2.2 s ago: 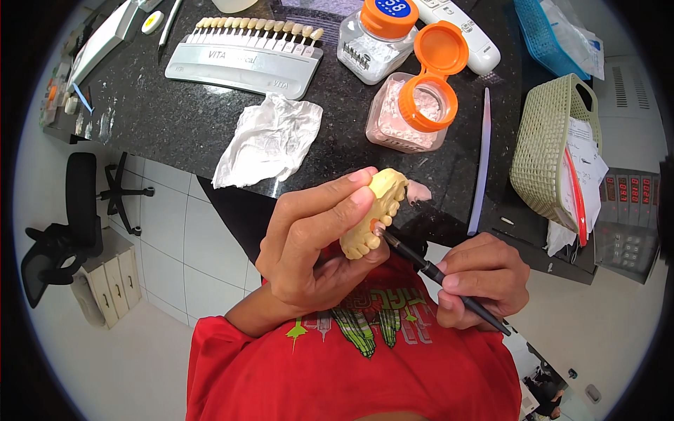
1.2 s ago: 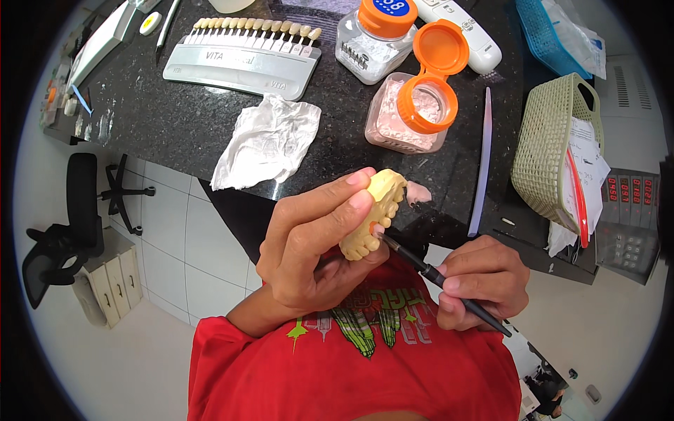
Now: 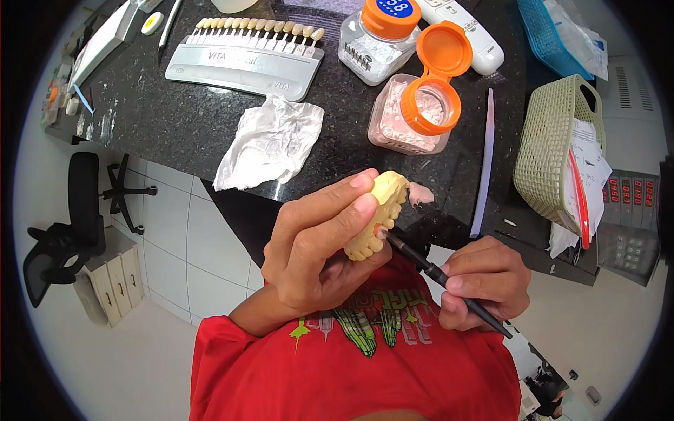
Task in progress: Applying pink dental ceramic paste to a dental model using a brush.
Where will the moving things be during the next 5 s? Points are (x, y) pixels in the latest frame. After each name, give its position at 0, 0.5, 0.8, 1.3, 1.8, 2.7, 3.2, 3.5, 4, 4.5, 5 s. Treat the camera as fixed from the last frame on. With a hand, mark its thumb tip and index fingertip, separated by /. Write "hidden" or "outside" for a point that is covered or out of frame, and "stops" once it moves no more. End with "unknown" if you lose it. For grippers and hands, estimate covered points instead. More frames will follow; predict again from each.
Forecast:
black ceramic brush: (444, 280) (444, 283) (444, 285) (446, 283) (446, 284) (447, 285) (445, 285) (446, 284) (482, 266) stops
left hand: (384, 222)/(374, 198) (384, 225)/(374, 197) (383, 224)/(375, 197) (381, 221)/(373, 197) (386, 226)/(374, 197) (385, 227)/(368, 195) (383, 224)/(372, 198) (383, 222)/(374, 198) (380, 219)/(366, 198) (370, 224)/(355, 194) (370, 222)/(356, 192)
right hand: (431, 290)/(451, 284) (429, 297)/(450, 285) (429, 297)/(450, 288) (432, 293)/(453, 285) (433, 293)/(452, 286) (432, 293)/(452, 286) (432, 292)/(452, 287) (431, 292)/(453, 285) (462, 275)/(482, 263) (459, 252)/(477, 246) (459, 254)/(477, 250)

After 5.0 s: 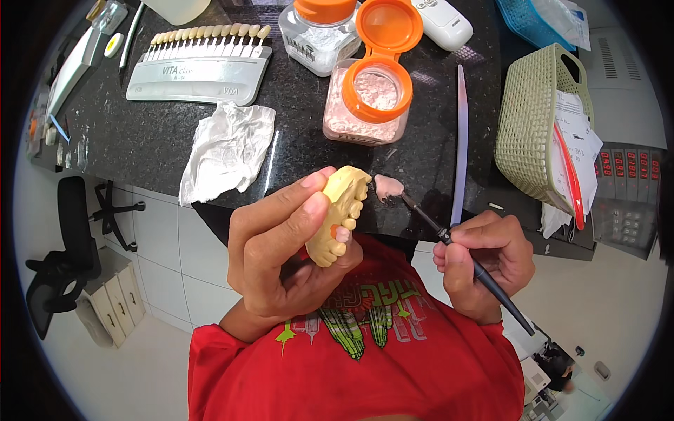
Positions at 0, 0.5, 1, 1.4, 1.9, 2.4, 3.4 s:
black ceramic brush: (463, 255) (462, 252) (428, 279) (428, 278) (425, 280) (425, 280) (430, 277)
left hand: (339, 222)/(316, 194) (341, 223)/(317, 193) (355, 219)/(327, 194) (358, 220)/(329, 195) (357, 220)/(330, 197) (349, 221)/(329, 198) (353, 220)/(336, 198)
right hand: (442, 245)/(461, 240) (439, 246)/(458, 237) (410, 295)/(433, 276) stops

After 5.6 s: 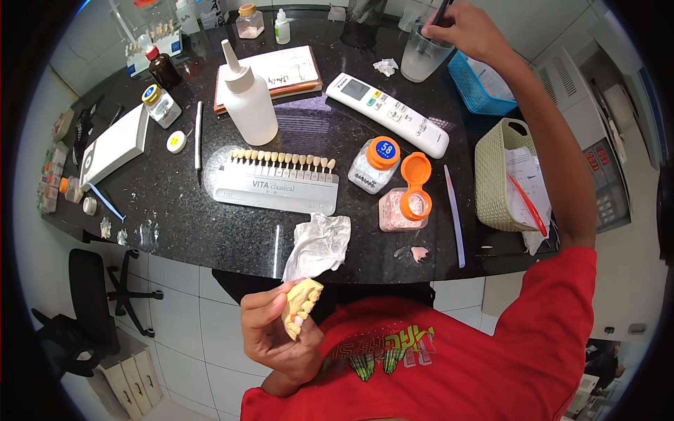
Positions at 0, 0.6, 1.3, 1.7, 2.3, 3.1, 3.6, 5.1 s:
yellow plaster dental model: (301, 307) (286, 284) (319, 276) (346, 288) (381, 280) (385, 280) (386, 278) (392, 275)
black ceramic brush: (441, 12) (444, 293) (390, 273) (486, 269) (470, 277) (469, 276) (469, 274) (452, 301)
left hand: (306, 309)/(283, 297) (288, 298)/(267, 272) (326, 284)/(302, 261) (347, 294)/(328, 278) (381, 288)/(369, 271) (384, 287)/(373, 268) (385, 284)/(374, 268) (401, 280)/(385, 268)
right hand: (431, 28)/(441, 25) (435, 304)/(450, 286) (393, 282)/(380, 270) (479, 274)/(479, 255) (456, 278)/(463, 265) (455, 278)/(462, 266) (454, 279)/(461, 267) (447, 310)/(454, 298)

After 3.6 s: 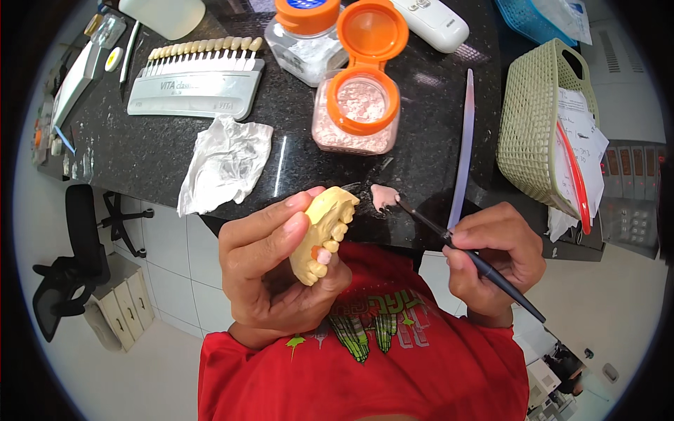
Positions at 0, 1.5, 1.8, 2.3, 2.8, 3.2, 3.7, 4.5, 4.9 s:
yellow plaster dental model: (322, 233) (335, 229) (336, 229) (338, 227) (339, 227) stops
black ceramic brush: (467, 253) (426, 293) (425, 295) (426, 294) (427, 291) (424, 290) (426, 290) stops
left hand: (325, 238)/(296, 215) (356, 235)/(316, 217) (359, 236)/(317, 216) (361, 236)/(319, 215) (352, 232)/(320, 218) (358, 233)/(322, 220) (358, 234)/(324, 218) (366, 239)/(325, 219) (367, 238)/(326, 219)
right hand: (444, 251)/(457, 239) (416, 301)/(427, 293) (415, 305)/(429, 296) (416, 305)/(429, 294) (417, 300)/(430, 291) (414, 301)/(428, 290) (416, 294)/(426, 289) (414, 297)/(428, 292) (416, 300)/(428, 294)

